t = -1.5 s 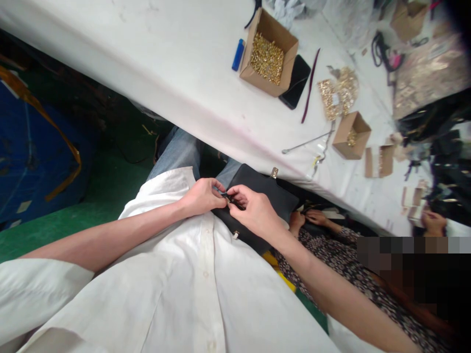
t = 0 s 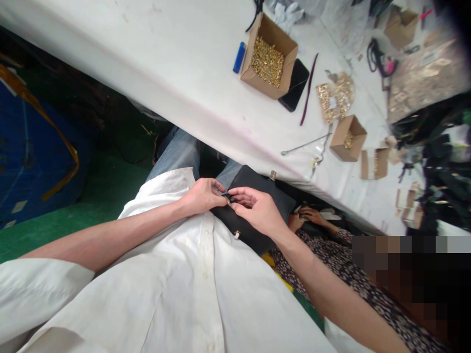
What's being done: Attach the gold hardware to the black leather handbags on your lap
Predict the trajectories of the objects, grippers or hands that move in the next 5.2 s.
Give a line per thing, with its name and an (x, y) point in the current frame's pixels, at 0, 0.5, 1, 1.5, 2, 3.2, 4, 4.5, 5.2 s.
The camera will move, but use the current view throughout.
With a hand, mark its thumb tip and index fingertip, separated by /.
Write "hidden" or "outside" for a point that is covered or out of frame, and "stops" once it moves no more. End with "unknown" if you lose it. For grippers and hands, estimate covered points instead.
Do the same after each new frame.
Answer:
black leather handbag: (258, 205) (258, 206) (258, 205) (267, 206) (269, 204) (264, 206) (264, 206) (264, 205) (255, 189)
left hand: (226, 204)/(225, 194) (226, 202)/(226, 193) (223, 207)/(230, 206) (226, 205)/(233, 205) (233, 200)/(237, 198) (242, 204)/(257, 183) (241, 187)/(244, 177) (248, 210)/(263, 205) (262, 231)/(278, 213)
right hand: (233, 205)/(229, 194) (231, 203)/(231, 192) (229, 212)/(232, 205) (231, 212)/(234, 207) (235, 205)/(234, 201) (244, 185)/(243, 192) (242, 186)/(244, 191) (254, 180)/(257, 186) (265, 175)/(273, 181)

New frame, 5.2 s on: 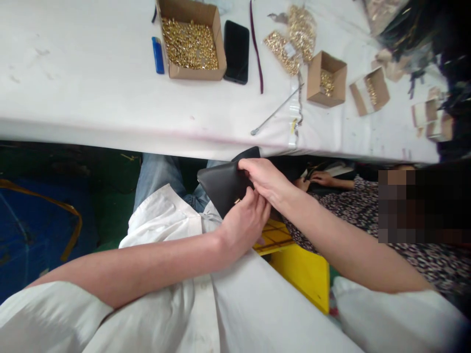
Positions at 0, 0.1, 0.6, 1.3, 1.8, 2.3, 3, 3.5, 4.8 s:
black leather handbag: (234, 186) (232, 186) (234, 189) (240, 207) (236, 209) (237, 212) (241, 214) stops
left hand: (258, 227)/(267, 201) (259, 223)/(263, 204) (255, 227)/(246, 227) (209, 185)/(210, 188) (210, 190)/(209, 183) (212, 194)/(210, 189) (216, 201)/(215, 195) (216, 204)/(216, 197) (215, 204)/(214, 191)
right hand: (237, 169)/(247, 172) (236, 170)/(244, 172) (230, 181)/(232, 184) (215, 191)/(218, 193) (210, 199)/(212, 199) (215, 202)/(214, 202) (222, 203)/(221, 206) stops

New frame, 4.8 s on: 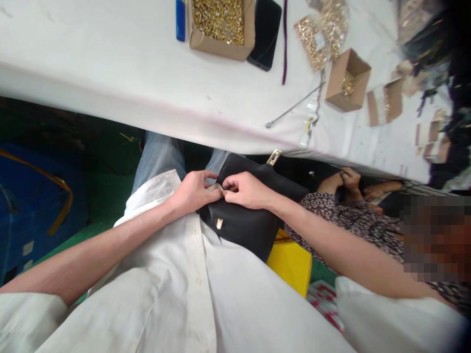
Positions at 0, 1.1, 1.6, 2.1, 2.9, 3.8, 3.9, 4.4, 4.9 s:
black leather handbag: (249, 209) (252, 200) (253, 197) (252, 201) (252, 204) stops
left hand: (221, 194)/(220, 180) (221, 188)/(221, 189) (221, 186)/(221, 179) (222, 189)/(227, 190) (224, 192)/(226, 194) stops
right hand: (225, 196)/(227, 197) (229, 193)/(226, 195) (235, 192)/(225, 187) (228, 188)/(233, 198) (227, 196)/(226, 198) stops

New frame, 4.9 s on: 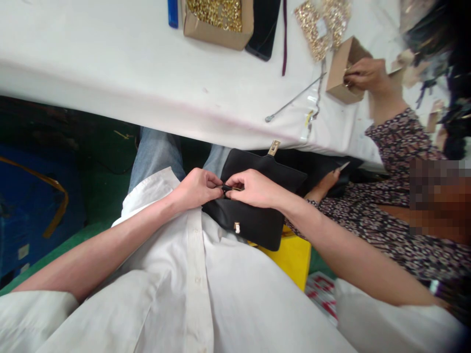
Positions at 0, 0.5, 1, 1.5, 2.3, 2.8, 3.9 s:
black leather handbag: (254, 201) (253, 199) (251, 202) (251, 204) (252, 206) (250, 204) (249, 210)
left hand: (223, 193)/(226, 191) (227, 193)/(227, 201) (223, 185)/(225, 188) (225, 186)/(227, 188) (227, 187)/(229, 188) (232, 190)/(240, 185) (236, 194)/(234, 190)
right hand: (228, 195)/(225, 193) (228, 194)/(228, 193) (228, 191)/(229, 187) (227, 192)/(229, 190) (234, 195)/(232, 194) (239, 197)/(236, 196) (246, 195)/(240, 199)

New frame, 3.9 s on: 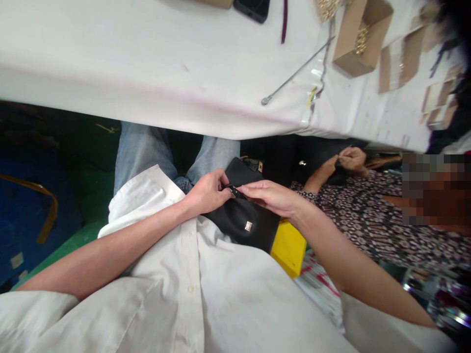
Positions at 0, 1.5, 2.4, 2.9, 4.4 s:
left hand: (230, 191)/(227, 187) (231, 198)/(228, 191) (235, 195)/(228, 191) (234, 197)/(241, 183) (230, 197)/(235, 196)
right hand: (240, 192)/(235, 196) (237, 204)/(235, 204) (234, 201)/(243, 205) (236, 199)/(242, 205) (234, 205)/(235, 201)

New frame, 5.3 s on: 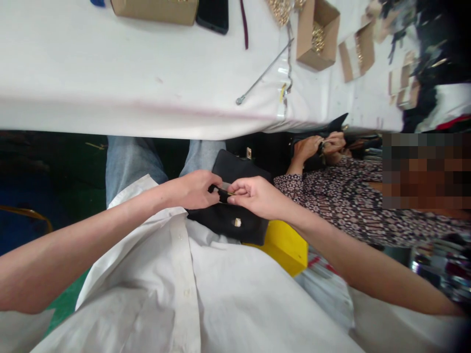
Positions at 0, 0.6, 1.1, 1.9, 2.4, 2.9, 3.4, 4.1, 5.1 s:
black leather handbag: (235, 201) (238, 195) (248, 183) (240, 170) (246, 178) (241, 199) (233, 196) stops
small gold stud: hidden hidden hidden hidden outside outside (226, 167) (218, 185) (217, 187)
left hand: (217, 196)/(212, 198) (215, 193)/(214, 197) (215, 194)/(221, 194) (213, 190)/(218, 186) (221, 192)/(219, 194) (215, 194)/(217, 194) stops
right hand: (228, 202)/(227, 198) (221, 193)/(224, 197) (228, 196)/(224, 192) outside outside outside (228, 164)/(227, 164) (223, 185)/(220, 188) (222, 189)/(220, 192)

